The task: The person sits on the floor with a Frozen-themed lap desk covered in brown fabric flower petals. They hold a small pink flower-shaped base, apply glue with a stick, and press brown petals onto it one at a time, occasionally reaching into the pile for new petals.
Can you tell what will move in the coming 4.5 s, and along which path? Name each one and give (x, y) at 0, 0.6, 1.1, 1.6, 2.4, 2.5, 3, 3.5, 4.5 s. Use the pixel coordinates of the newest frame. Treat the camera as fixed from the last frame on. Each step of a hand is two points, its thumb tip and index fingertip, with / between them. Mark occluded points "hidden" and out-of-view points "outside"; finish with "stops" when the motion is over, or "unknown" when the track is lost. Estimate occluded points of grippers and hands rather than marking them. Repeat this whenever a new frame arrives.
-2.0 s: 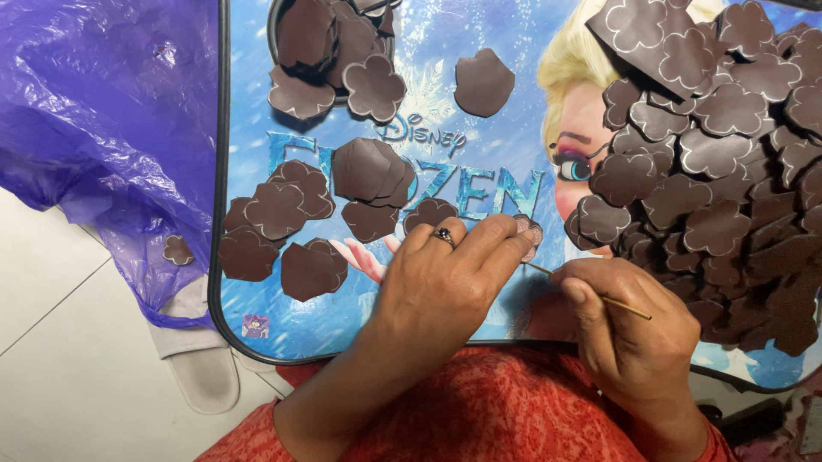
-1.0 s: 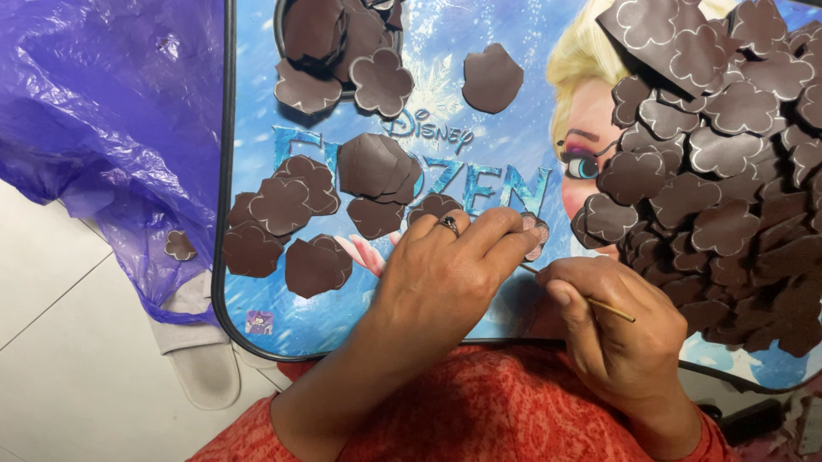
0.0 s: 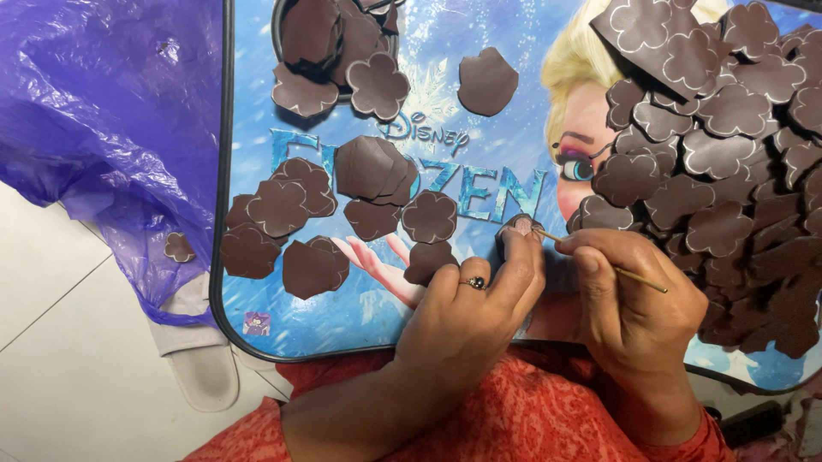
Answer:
thin golden stick: (601, 261) (621, 266) (573, 273) (568, 276) (630, 268) (664, 265) (675, 300) (548, 245) (575, 268)
small pink flower shape: (521, 230) (525, 232) (528, 230) (530, 231) (526, 230) (525, 231) (515, 243) (414, 245) (373, 244)
dark brown fabric petal: (507, 239) (507, 239) (507, 239) (507, 239) (507, 239) (507, 239) (507, 239) (507, 239) (530, 248)
left hand: (502, 282)/(522, 231) (508, 284)/(530, 229) (501, 309)/(491, 315) (506, 309)/(500, 321) (509, 295)/(514, 256) (528, 297)/(524, 245) (520, 264)/(517, 213) (430, 265)/(399, 223) (388, 264)/(354, 221)
right hand: (583, 243)/(577, 240) (605, 248)/(596, 249) (546, 258)/(549, 256) (540, 261)/(542, 265) (614, 246)/(598, 250) (664, 251)/(634, 246) (675, 289)/(643, 285) (549, 257)/(545, 217) (543, 265)/(566, 251)

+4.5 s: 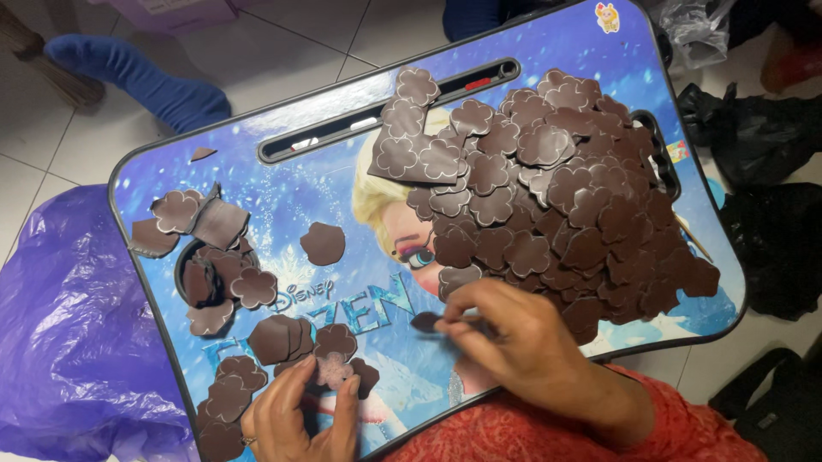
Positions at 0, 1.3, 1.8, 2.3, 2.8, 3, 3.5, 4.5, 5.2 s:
thin golden stick: (470, 318) hidden (488, 299) (511, 287) (517, 289) (522, 290) (564, 312) (460, 308) (444, 314)
small pink flower shape: (334, 371) (425, 348) (439, 321) (451, 296) (452, 301) (457, 298) (489, 317) (419, 330) (421, 335)
brown fabric petal: (324, 244) (324, 244) (325, 224) (403, 318) (408, 328) (414, 327) (424, 328) (412, 332) (412, 332)
left hand: (357, 379)/(308, 363) (422, 377)/(395, 352) (343, 255)/(335, 243) (396, 302)/(383, 303) (417, 349)/(386, 316) (429, 348)/(396, 307) (420, 337)/(411, 317) (423, 356)/(394, 321) (414, 359)/(389, 319)
right hand: (447, 328)/(455, 310) (450, 337)/(450, 328) (462, 316)/(457, 310) (474, 295)/(467, 278) (473, 293)/(464, 276) (476, 291)/(471, 274) (514, 308)/(511, 294) (437, 319)/(418, 305) (431, 322)/(414, 309)

